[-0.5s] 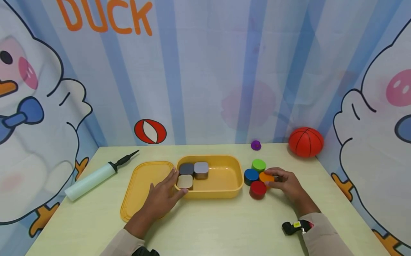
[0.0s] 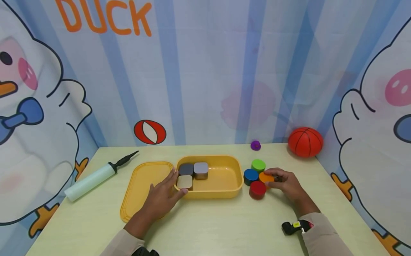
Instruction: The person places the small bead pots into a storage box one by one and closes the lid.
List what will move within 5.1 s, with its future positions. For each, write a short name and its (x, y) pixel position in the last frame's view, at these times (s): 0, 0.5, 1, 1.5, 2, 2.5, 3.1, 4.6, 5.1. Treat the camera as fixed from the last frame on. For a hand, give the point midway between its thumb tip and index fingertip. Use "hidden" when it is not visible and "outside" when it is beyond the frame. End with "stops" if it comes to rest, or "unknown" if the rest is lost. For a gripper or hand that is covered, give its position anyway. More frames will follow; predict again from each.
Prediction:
orange round bead pot: (266, 178) (266, 179) (267, 178) (269, 169) (260, 166) (241, 165) (222, 167) (204, 179) (205, 181)
right hand: (259, 173) (260, 174) (261, 172) (264, 163) (256, 160) (239, 161) (221, 164) (204, 176) (204, 177)

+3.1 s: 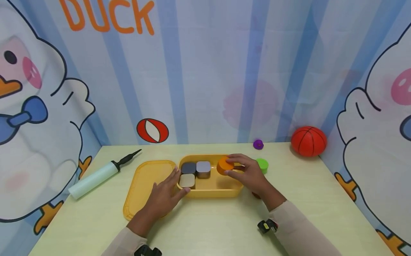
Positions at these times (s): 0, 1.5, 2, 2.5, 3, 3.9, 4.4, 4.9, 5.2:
orange round bead pot: (225, 166) (207, 178) (207, 180) (205, 181) stops
right hand: (224, 163) (206, 175) (206, 176) (206, 177) (206, 176) (223, 165) (240, 161) (246, 160) (249, 160)

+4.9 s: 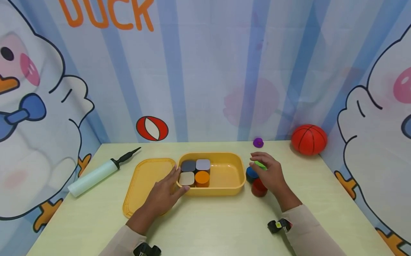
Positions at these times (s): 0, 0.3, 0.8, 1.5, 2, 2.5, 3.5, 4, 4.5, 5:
green round bead pot: (260, 165) (260, 165) (260, 165) (260, 163) (260, 163) (260, 163) (261, 162) (260, 155) (250, 154) (240, 155)
right hand: (246, 159) (249, 159) (252, 160) (255, 159) (256, 159) (256, 160) (258, 158) (257, 152) (248, 152) (238, 152)

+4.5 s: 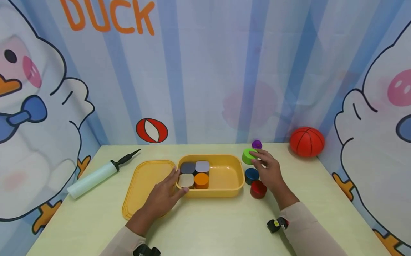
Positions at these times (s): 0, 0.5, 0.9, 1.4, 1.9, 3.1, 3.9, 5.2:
green round bead pot: (249, 156) (239, 157) (230, 158) (222, 161) (219, 162) (218, 168) stops
right hand: (247, 154) (237, 154) (229, 156) (223, 159) (220, 159) (218, 164) (218, 166) (238, 155)

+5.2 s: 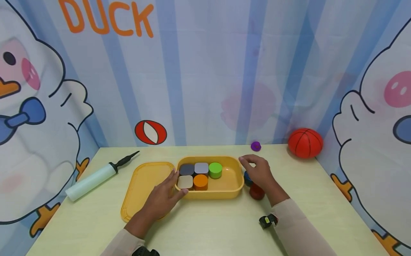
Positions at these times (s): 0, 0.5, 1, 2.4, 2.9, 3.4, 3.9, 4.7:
blue round bead pot: (248, 178) (248, 178) (251, 175) (251, 173) (255, 166) (257, 161) (254, 160) (241, 162)
right hand: (237, 156) (242, 162) (242, 170) (244, 165) (249, 159) (253, 155) (250, 156) (238, 159)

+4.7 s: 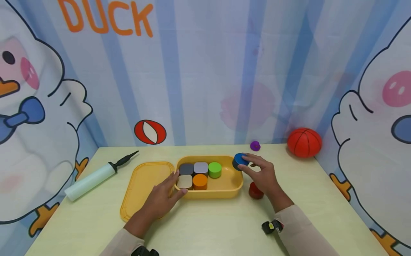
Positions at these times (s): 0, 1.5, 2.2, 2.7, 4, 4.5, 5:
blue round bead pot: (241, 161) (219, 180) (216, 181) stops
right hand: (237, 159) (216, 176) (217, 177) (217, 176) (240, 172) (250, 177) (253, 182)

